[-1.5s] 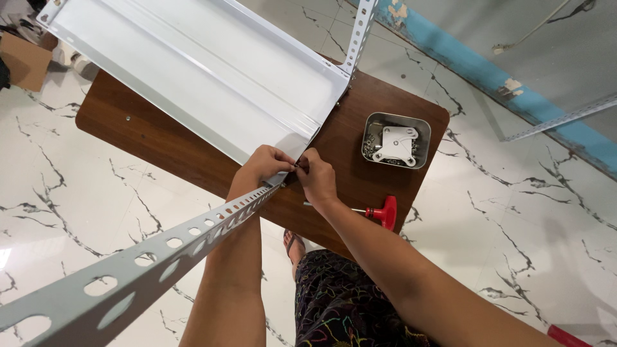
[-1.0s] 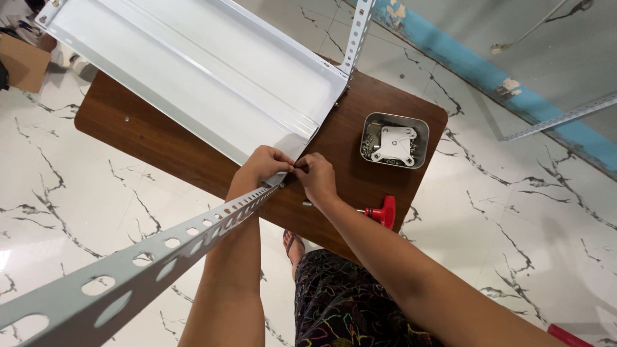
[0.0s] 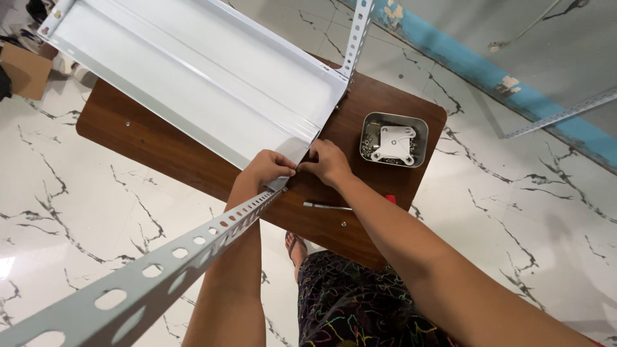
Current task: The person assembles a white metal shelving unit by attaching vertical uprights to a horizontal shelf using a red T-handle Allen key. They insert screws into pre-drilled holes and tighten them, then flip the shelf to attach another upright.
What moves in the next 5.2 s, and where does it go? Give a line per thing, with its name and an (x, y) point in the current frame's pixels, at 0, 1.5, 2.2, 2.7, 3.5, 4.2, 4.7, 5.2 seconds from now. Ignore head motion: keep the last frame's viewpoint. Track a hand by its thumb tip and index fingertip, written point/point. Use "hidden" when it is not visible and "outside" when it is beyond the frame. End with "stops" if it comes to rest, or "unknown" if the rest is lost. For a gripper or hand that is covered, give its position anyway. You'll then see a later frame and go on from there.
red T-handle wrench: (349, 208) (332, 196) (335, 185) (335, 190) stops
left hand: (292, 174)/(293, 169) (271, 168)/(273, 168) (273, 163)/(275, 162) (275, 163)/(277, 155) (270, 163)/(273, 148) stops
right hand: (304, 169)/(316, 159) (348, 216)/(346, 202) (354, 203)/(356, 187) (359, 198)/(362, 191) (345, 212)/(347, 205) (349, 207)/(346, 200) stops

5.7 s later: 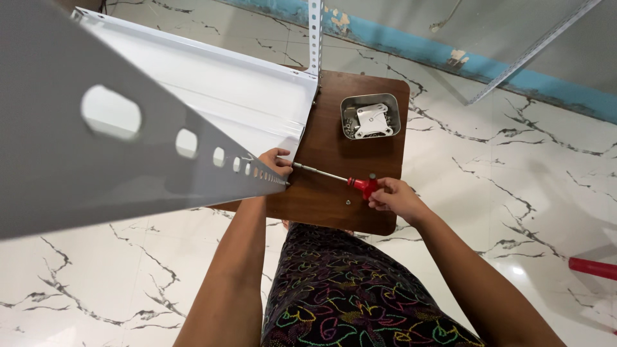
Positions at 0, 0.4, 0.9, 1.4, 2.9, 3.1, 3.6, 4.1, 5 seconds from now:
left hand: (289, 168)/(288, 153) (290, 169)/(288, 154) (287, 167)/(286, 157) (281, 168)/(286, 157) (290, 175)/(287, 160) (290, 175)/(287, 161) (289, 176)/(287, 161) (285, 178)/(290, 171) (289, 176)/(288, 175)
right hand: (377, 194)/(372, 188) (377, 193)/(374, 184) (378, 189)/(374, 181) (376, 189)/(373, 180) (371, 189)/(368, 188) (372, 195)/(369, 186) (372, 191)/(373, 183) (366, 196)/(367, 189) (364, 209)/(364, 179)

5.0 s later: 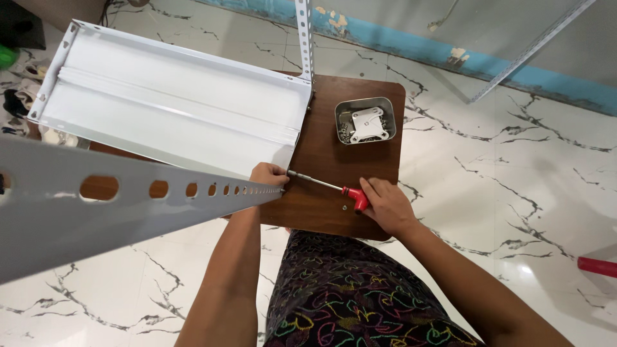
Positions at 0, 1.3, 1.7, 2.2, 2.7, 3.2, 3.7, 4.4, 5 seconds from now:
white metal shelf with attached uprights: (177, 101) (177, 101) (177, 101) (177, 101) (177, 101) (177, 101) (174, 103) (175, 116) (129, 184)
red T-handle wrench: (343, 191) (344, 187) (346, 184) (344, 188) (345, 190) (365, 192) (357, 183) (351, 173) (339, 168)
left hand: (286, 177)/(286, 176) (288, 175)/(286, 173) (287, 174)/(285, 172) (285, 172)/(286, 169) (285, 171)/(286, 170) (272, 175)/(274, 172) (245, 190)/(241, 180) (262, 188)/(249, 184) (278, 166)/(266, 168)
right hand: (362, 210)/(361, 179) (366, 201)/(360, 179) (364, 181)/(365, 176) (366, 207)/(362, 176) (360, 209)/(362, 185) (381, 186)/(383, 196) (375, 131)/(378, 130) (357, 193)/(357, 181) (317, 176)/(322, 161)

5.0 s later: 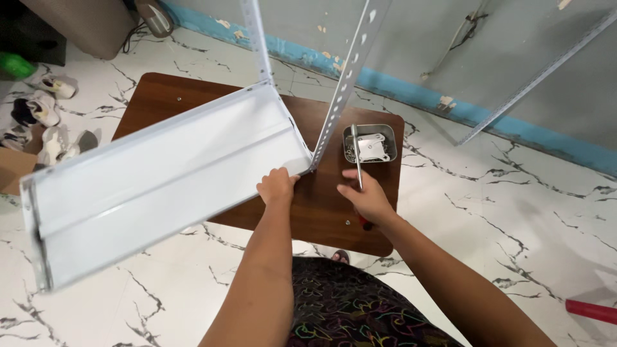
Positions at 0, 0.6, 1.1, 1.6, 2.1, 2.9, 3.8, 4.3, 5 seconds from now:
white metal shelf with attached uprights: (169, 181) (215, 167) (230, 164) (239, 163) (251, 147) (263, 160) (259, 163) (237, 160) (222, 158)
red T-handle wrench: (360, 181) (325, 201) (280, 208) (293, 212) (308, 237) (362, 198) (428, 135) (372, 147) (301, 177)
metal tin of hardware: (370, 144) (370, 144) (370, 144) (370, 144) (370, 144) (370, 144) (397, 118) (337, 138) (259, 168)
white metal corner plate: (371, 147) (371, 147) (371, 147) (371, 147) (371, 147) (371, 147) (398, 121) (342, 140) (258, 174)
left hand: (297, 178)/(285, 180) (189, 238)/(184, 240) (182, 255)/(175, 258) (259, 249)/(256, 253) (314, 213)/(313, 212) (240, 235)/(236, 230) (270, 231)/(271, 231) (292, 224)/(285, 223) (263, 208)/(250, 208)
right hand: (340, 187)/(343, 174) (314, 206)/(320, 199) (269, 200)/(276, 199) (282, 220)/(296, 210) (313, 249)/(320, 241) (369, 207)/(379, 203) (426, 135)/(423, 139) (373, 150)/(370, 149) (316, 169)/(326, 167)

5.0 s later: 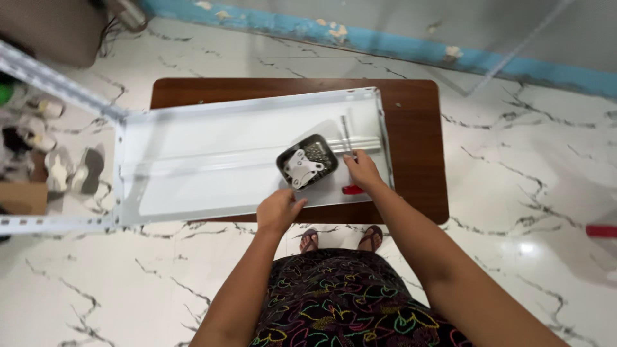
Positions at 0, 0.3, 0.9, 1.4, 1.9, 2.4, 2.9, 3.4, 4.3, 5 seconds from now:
red T-handle wrench: (350, 164) (311, 109) stops
metal tin of hardware: (308, 162) (265, 113) stops
white slotted metal upright: (523, 44) (523, 44) (523, 44) (523, 44) (523, 44) (547, 44) (564, 38) (567, 30) (461, 7) (400, 46)
white metal corner plate: (303, 169) (291, 157) (269, 137) stops
left hand: (306, 202)/(292, 205) (331, 180)/(320, 174) (432, 132)/(414, 130) (502, 68)/(484, 69) outside/(557, 1) outside outside/(546, 2) (605, 35)/(584, 6) outside (480, 60)/(467, 60)
right hand: (346, 155)/(353, 150) (373, 169)/(373, 165) (544, 172)/(538, 171) outside (615, 7)/(611, 18) outside outside outside (510, 83)/(519, 50) (454, 101)/(449, 91)

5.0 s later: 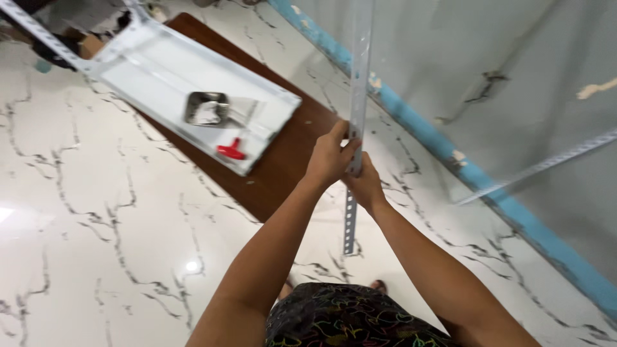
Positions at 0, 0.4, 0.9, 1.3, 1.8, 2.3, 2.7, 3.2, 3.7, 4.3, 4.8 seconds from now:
white metal shelf with attached uprights: (188, 94) (188, 94) (188, 85) (179, 70) (171, 50) (168, 50) (165, 48) (171, 47) stops
white slotted metal upright: (359, 101) (353, 79) (367, 66) (351, 76) (307, 71) (278, 51) (298, 73) (295, 77) (292, 79) (299, 84) (302, 89)
white metal corner plate: (206, 113) (206, 113) (206, 113) (206, 113) (206, 113) (206, 113) (206, 113) (206, 113) (228, 88) (226, 77) (258, 140)
left hand: (359, 139)/(352, 133) (255, 148)/(256, 139) (226, 172)/(234, 170) (236, 156)/(240, 156) (246, 136)/(248, 138) (260, 143)/(264, 142) (255, 137)/(260, 140) (229, 104)/(236, 106) (218, 91)/(217, 73) (224, 74)/(227, 69) (248, 140)/(255, 135)
right hand: (338, 167)/(345, 158) (327, 135)/(329, 122) (334, 120)/(346, 98) (326, 120)/(340, 101) (297, 100)/(313, 90) (257, 88)/(265, 87) (246, 108)/(259, 110) (247, 109)/(258, 113) (248, 110)/(257, 116) (251, 112)/(262, 117) (254, 116)/(266, 120)

